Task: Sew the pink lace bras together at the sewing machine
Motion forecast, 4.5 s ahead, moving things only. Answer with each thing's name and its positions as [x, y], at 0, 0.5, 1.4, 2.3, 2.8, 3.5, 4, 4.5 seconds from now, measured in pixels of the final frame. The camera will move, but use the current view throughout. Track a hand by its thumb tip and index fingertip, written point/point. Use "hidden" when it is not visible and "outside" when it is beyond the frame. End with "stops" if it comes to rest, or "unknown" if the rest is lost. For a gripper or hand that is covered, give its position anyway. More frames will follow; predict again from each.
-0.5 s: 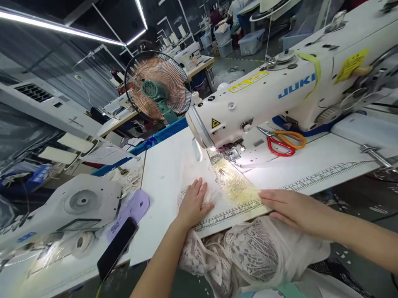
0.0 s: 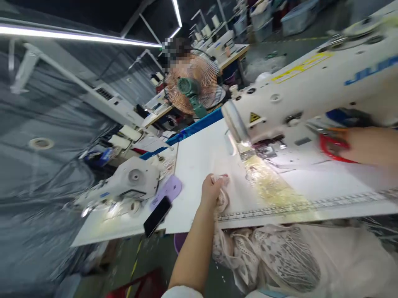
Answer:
pink lace bra: [223, 195] [220, 198] [218, 200] stops
left hand: [224, 180]/[220, 182] [216, 183]/[214, 186] [215, 185]/[214, 186] stops

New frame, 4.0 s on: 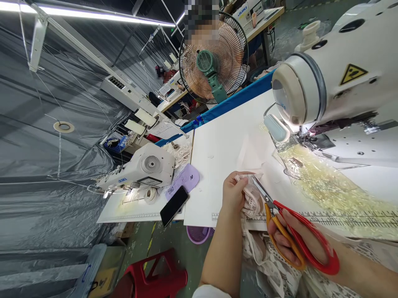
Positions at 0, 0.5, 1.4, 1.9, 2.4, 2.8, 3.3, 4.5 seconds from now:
pink lace bra: [252, 197] [253, 198] [253, 199] [254, 198] [258, 203] [257, 205] [257, 202] [244, 212]
red and orange scissors: [289, 225] [289, 225] [286, 224] [352, 174] outside outside stops
left hand: [250, 179]/[250, 177] [251, 180]/[250, 179] [253, 183]/[248, 186] [252, 183]/[247, 185] [255, 185]/[247, 186] [259, 187]/[251, 188] [253, 180]/[250, 183] [238, 192]/[236, 191]

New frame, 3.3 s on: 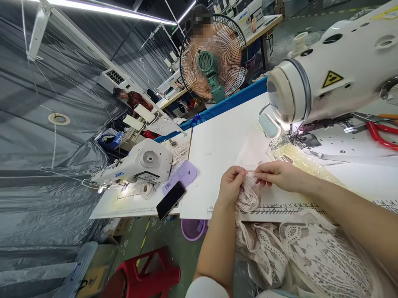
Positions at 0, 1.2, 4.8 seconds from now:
pink lace bra: [249, 194] [237, 203] [325, 217]
left hand: [247, 173]/[244, 177] [232, 184]/[231, 184] [314, 171]/[307, 163]
right hand: [252, 176]/[256, 183] [261, 177]/[256, 174] [360, 235]/[327, 236]

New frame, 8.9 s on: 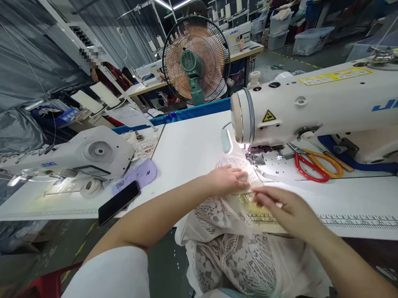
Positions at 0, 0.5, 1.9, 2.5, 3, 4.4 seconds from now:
pink lace bra: [223, 200] [222, 192] [217, 172] [217, 168] [217, 164] [220, 164]
left hand: [234, 188]/[248, 187] [256, 212]/[258, 191] [242, 178]/[248, 172] [239, 167]/[245, 163] [237, 163]/[240, 158] [236, 159]/[241, 151]
right hand: [255, 197]/[245, 194] [273, 200]/[257, 196] [258, 187]/[249, 177] [258, 187]/[248, 177] [288, 173]/[284, 168] unknown

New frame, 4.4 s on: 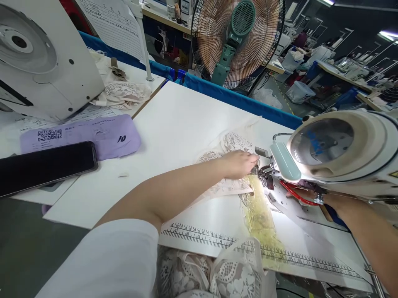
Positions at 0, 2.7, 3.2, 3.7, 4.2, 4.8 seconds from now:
pink lace bra: [225, 167] outside outside outside outside outside
red and orange scissors: hidden [246, 262] [267, 280] [315, 275] [321, 266] [342, 258]

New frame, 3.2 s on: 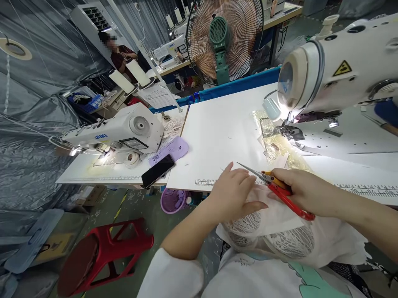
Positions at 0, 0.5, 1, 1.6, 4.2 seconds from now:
pink lace bra: [261, 217] [268, 207] [296, 195] [319, 190] [290, 185]
red and orange scissors: [277, 186] [344, 184] [333, 168] [349, 155] [349, 201]
left hand: [261, 201]/[255, 189] [258, 186]/[251, 192] [305, 178]/[306, 174] [353, 179]/[320, 176] [332, 161]/[311, 166]
right hand: [267, 193]/[287, 192] [324, 187]/[350, 192] [321, 175]/[339, 175] [350, 170]/[364, 162] [324, 197]/[340, 209]

